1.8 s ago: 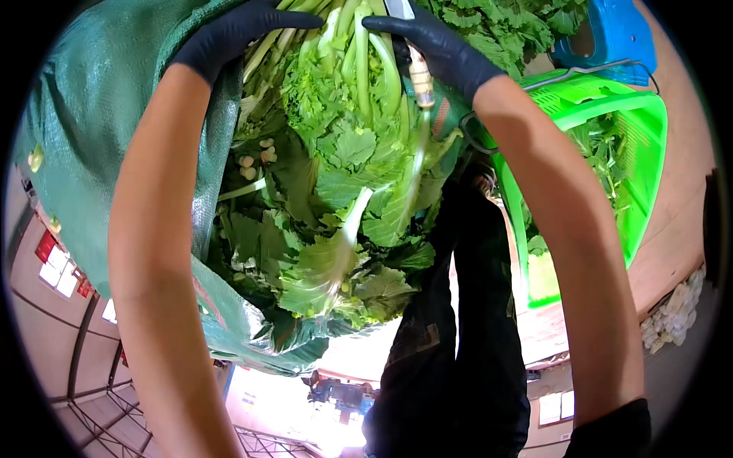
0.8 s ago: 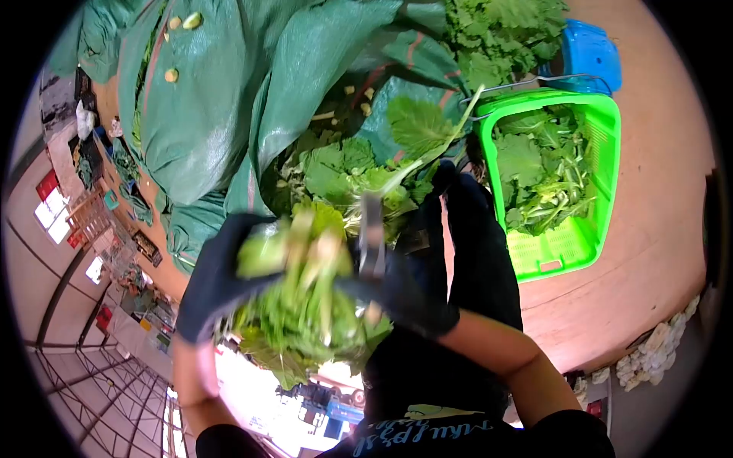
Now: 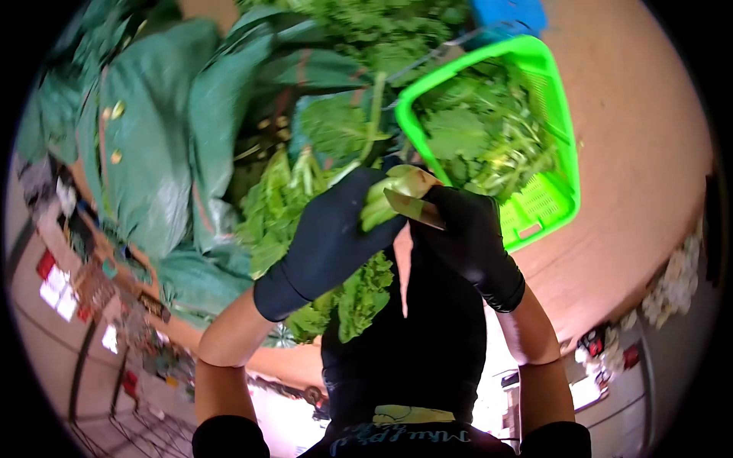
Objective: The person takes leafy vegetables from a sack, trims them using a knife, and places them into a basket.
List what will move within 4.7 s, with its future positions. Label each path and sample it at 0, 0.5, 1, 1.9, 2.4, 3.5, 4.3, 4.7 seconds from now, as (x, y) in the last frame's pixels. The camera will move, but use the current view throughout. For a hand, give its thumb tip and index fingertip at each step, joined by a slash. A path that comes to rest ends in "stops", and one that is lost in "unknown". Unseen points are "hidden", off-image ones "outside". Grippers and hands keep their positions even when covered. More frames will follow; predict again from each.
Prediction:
knife with wooden handle: (415, 208) (569, 225) (618, 252) (593, 210) (545, 228) (533, 248) (579, 227) (576, 225)
leafy green stalk: (366, 246) (563, 237) (567, 223) (460, 167) hidden hidden hidden hidden
leafy green stalk: hidden hidden hidden hidden (292, 227) (506, 245) (510, 258) (525, 243)
left hand: (389, 222)/(377, 181) (569, 239)/(574, 210) (572, 160)/(566, 146) (470, 61)/(478, 64) (288, 78)/(285, 75) (511, 259)/(522, 226) (559, 249)/(549, 241) (540, 226)/(550, 204)
right hand: (421, 224)/(434, 213) (555, 228)/(555, 229) (619, 241)/(617, 231) (595, 204)/(579, 195) (546, 213)/(532, 208) (536, 260)/(542, 260) (568, 231)/(568, 215) (572, 220)/(561, 212)

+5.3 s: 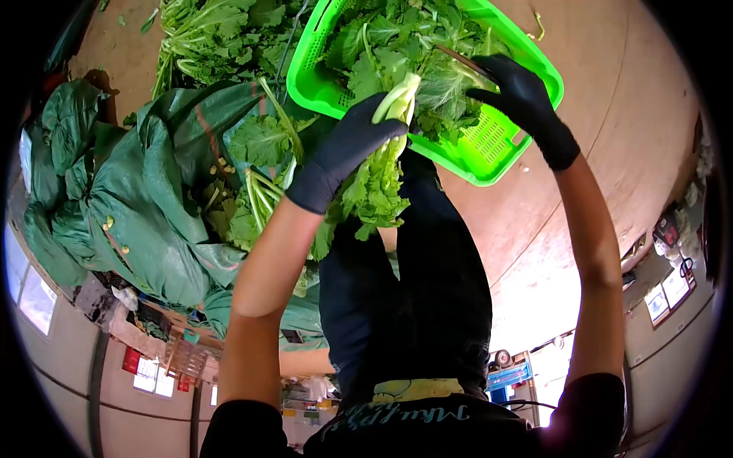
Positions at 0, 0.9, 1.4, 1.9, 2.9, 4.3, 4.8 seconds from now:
knife with wooden handle: (470, 65) (482, 121) (441, 141) (367, 189) (544, 168) (539, 121) (476, 129)
leafy green stalk: (380, 155) (168, 132) hidden hidden hidden hidden hidden
leafy green stalk: (258, 212) (258, 212) (279, 222) (241, 238) (474, 192) (233, 166) (182, 75)
left hand: (405, 127)/(404, 103) (136, 134)/(127, 104) (266, 186)/(249, 189) (249, 219)/(238, 190) (522, 194)/(510, 143) (228, 189)/(240, 171) (89, 162)/(87, 152)
right hand: (474, 84)/(481, 72) (479, 136)/(492, 146) (434, 156)/(451, 162) (372, 193)/(389, 191) (517, 183)/(525, 149) (528, 111)/(505, 110) (452, 121)/(452, 120)

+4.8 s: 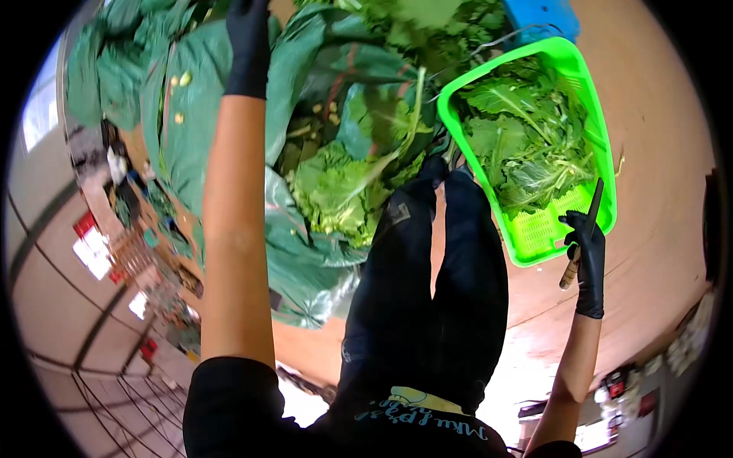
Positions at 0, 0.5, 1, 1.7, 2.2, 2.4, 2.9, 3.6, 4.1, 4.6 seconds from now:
knife with wooden handle: (584, 232) (470, 194) (379, 256) (295, 325) (260, 325) (248, 325) (218, 324) (246, 198) (175, 148) (181, 190)
green woven sack: (332, 137) (312, 176) (317, 208) (274, 258) (219, 295) (209, 290) (257, 241) (299, 184) (298, 177) (285, 173)
left hand: outside (301, 192)/(282, 177) (301, 236)/(299, 222) (207, 286)/(209, 283) (135, 318)/(130, 303) (125, 316)/(119, 303) (188, 267)/(178, 259) (256, 257)/(256, 253) (213, 239)/(213, 229) (207, 236)/(199, 231)
right hand: (577, 219)/(571, 216) (454, 192)/(456, 190) (367, 262)/(372, 257) (291, 333)/(291, 324) (228, 382)/(229, 375) (204, 383)/(207, 373) (224, 332)/(223, 324) (252, 203)/(243, 197) (177, 160)/(180, 151) (188, 191)/(179, 186)

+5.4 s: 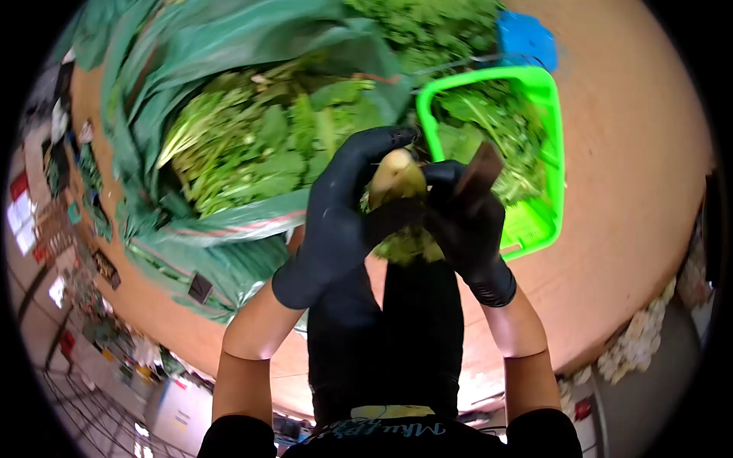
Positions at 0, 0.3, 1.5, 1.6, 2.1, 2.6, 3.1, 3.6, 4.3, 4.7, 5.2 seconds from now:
knife with wooden handle: (475, 183) (550, 209) (564, 243) (581, 250) (613, 220) outside (302, 91) (479, 180) (570, 231) (561, 192) (552, 195)
leafy green stalk: (399, 200) (462, 230) (523, 250) (526, 242) (576, 223) outside hidden hidden hidden hidden hidden
leafy green stalk: hidden hidden hidden hidden hidden (196, 116) (187, 133) (402, 151) (546, 244) (507, 241) (467, 174)
left hand: (418, 211)/(406, 158) (518, 214)/(514, 203) (562, 214)/(558, 210) (542, 188)/(541, 188) (477, 168)/(464, 150) (172, 143)/(158, 131) (165, 184)/(155, 164) (399, 154)/(387, 119) (574, 226)/(567, 216) (534, 199)/(525, 205) (500, 115)/(500, 130)
right hand: (409, 210)/(419, 168) (539, 211)/(545, 202) (556, 237)/(553, 232) (581, 242)/(576, 231) (605, 209)/(604, 199) outside (288, 122)/(278, 96) (449, 193)/(456, 182) (561, 230)/(563, 232) (546, 207)/(547, 185) (538, 201)/(543, 187)

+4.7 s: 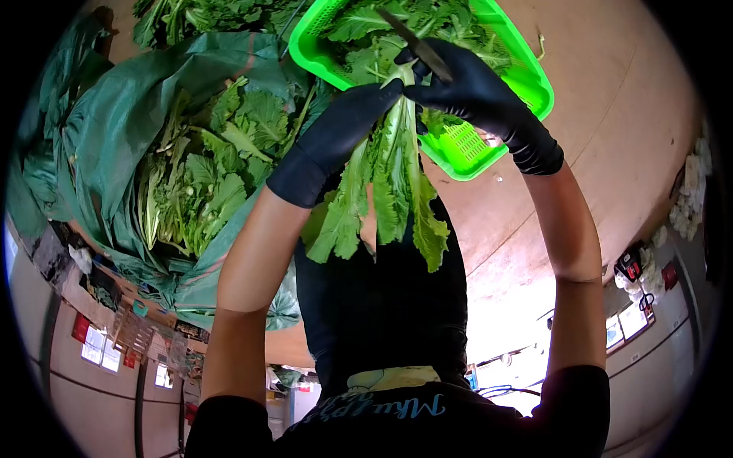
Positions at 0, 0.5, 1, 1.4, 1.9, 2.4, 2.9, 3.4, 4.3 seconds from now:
knife with wooden handle: (429, 57) (466, 61) (361, 105) (254, 157) (187, 227) (256, 131) (466, 121) (504, 110) (348, 157)
leafy green stalk: (384, 172) (269, 141) hidden hidden hidden hidden hidden hidden hidden
leafy green stalk: hidden hidden (134, 231) (144, 221) (123, 273) (230, 206) (388, 188) (392, 159) hidden
left hand: (395, 93)/(404, 104) (249, 59)/(275, 64) (149, 213)/(135, 212) (150, 250)/(140, 245) (136, 291)/(125, 290) (244, 172)/(242, 140) (446, 147)/(450, 124) (377, 44)/(406, 66) (154, 239)/(145, 234)
right hand: (408, 96)/(405, 61) (450, 80)/(450, 57) (356, 126)/(359, 110) (258, 175)/(258, 160) (195, 237)/(182, 223) (239, 164)/(241, 144) (466, 131)/(481, 125) (494, 121)/(497, 126) (346, 170)/(353, 166)

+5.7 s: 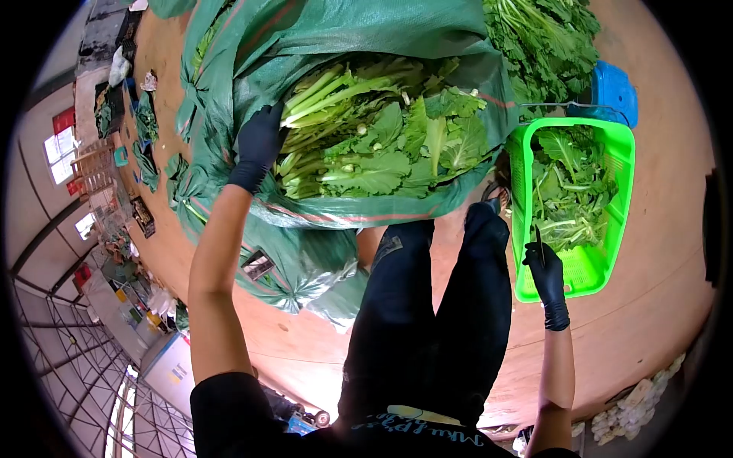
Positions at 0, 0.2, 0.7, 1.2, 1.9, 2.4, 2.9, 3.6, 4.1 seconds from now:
knife with wooden handle: (539, 246) (536, 248) (589, 246) (620, 300) (622, 315) (655, 286) (636, 254) (622, 271) (625, 274)
leafy green stalk: (338, 97) (338, 100) (402, 122) (586, 316) (603, 295) (598, 301) (579, 274) (581, 285) (586, 293)
left hand: (287, 124)/(282, 103) (279, 130)/(280, 101) (370, 14)/outside (621, 312)/(623, 290) (616, 306)/(627, 287) (648, 272)/(643, 266) (624, 247)/(621, 247) (603, 287)/(607, 269) (606, 289)/(606, 280)
right hand: (529, 254)/(529, 248) (528, 255)/(527, 249) (566, 251)/(566, 254) (618, 306)/(621, 310) (621, 305)/(626, 297) (655, 279)/(647, 281) (629, 261)/(629, 251) (613, 283)/(622, 264) (620, 281)/(627, 279)

